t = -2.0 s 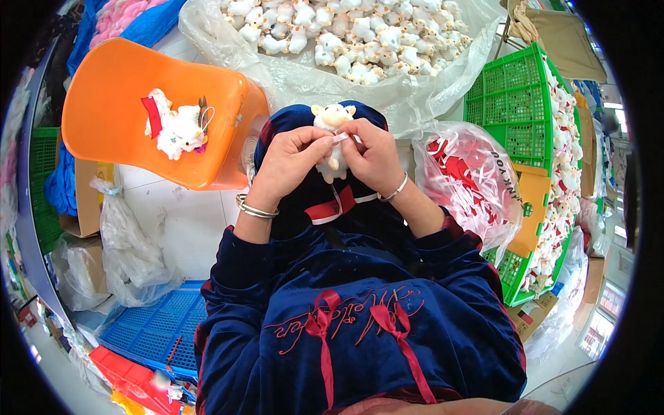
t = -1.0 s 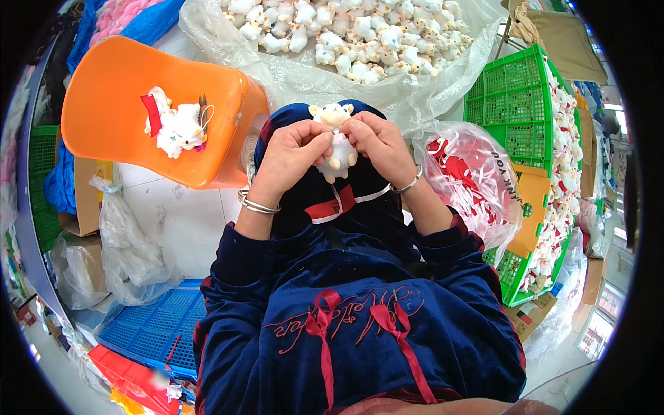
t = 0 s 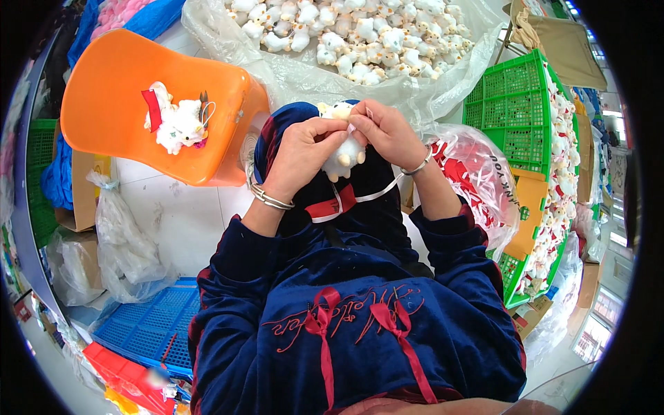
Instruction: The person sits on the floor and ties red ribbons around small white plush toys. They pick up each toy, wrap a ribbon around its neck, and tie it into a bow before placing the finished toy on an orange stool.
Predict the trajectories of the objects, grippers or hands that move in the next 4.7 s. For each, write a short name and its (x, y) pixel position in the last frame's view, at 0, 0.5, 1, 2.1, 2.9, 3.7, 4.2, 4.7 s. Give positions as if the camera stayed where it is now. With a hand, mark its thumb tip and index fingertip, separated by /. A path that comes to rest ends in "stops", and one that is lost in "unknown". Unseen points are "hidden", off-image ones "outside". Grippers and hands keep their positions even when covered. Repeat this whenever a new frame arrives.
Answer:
right hand: (351, 120)/(354, 127) (359, 111)/(357, 116) (353, 120)/(352, 125) (363, 128)/(360, 138) (355, 119)/(353, 114) (354, 135)/(350, 133) stops

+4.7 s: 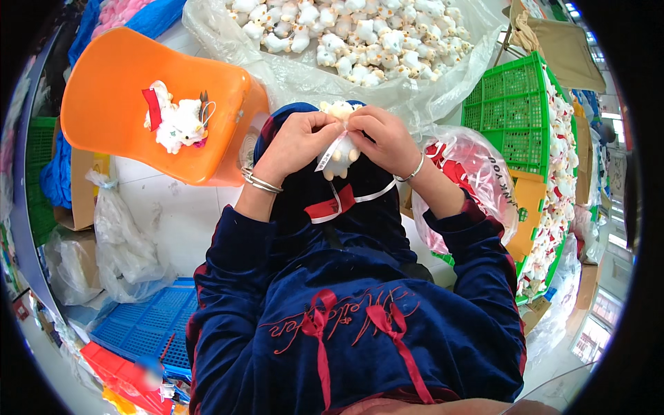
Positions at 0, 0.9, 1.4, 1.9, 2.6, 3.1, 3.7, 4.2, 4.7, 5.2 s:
left hand: (343, 130)/(343, 134) (344, 139)/(343, 132) (329, 138)/(333, 134) (338, 143)/(336, 140) (337, 147)/(341, 138) (336, 144)/(339, 137) (334, 148)/(336, 139) (334, 142)/(337, 135) (326, 137)/(328, 134) (334, 137)/(324, 136)
right hand: (350, 136)/(353, 129) (352, 144)/(356, 136) (352, 147)/(356, 138) (348, 149)/(353, 140) (347, 144)/(348, 134) (351, 145)/(349, 136) (347, 143)/(349, 135) (348, 142)/(350, 136) (368, 136)/(369, 130) (361, 152)/(359, 144)

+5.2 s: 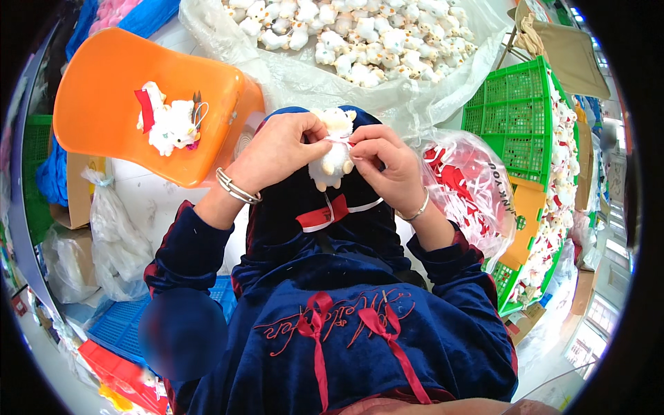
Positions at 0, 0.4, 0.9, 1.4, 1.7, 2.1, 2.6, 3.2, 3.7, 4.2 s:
red bib with white ribbon ties: (339, 140) (326, 140) (335, 154) (347, 155) (342, 153) (333, 154) (325, 158) (324, 157) (324, 159) (339, 154)
left hand: (328, 144)/(318, 142) (311, 147)/(309, 134) (326, 160)/(320, 154) (341, 158)/(332, 156) (331, 163)/(328, 158) (325, 171)/(323, 162) (318, 166)/(313, 179) (304, 178)/(306, 181) (308, 181)/(306, 177) (335, 152)/(325, 157)
right hand: (356, 160)/(354, 152) (347, 157)/(343, 158) (343, 160)/(346, 155) (352, 159)/(354, 156) (349, 154)/(347, 154) (345, 150)/(342, 152) (346, 149)/(343, 154) (347, 147)/(344, 152) (345, 150)/(341, 154) (343, 151)/(342, 156)

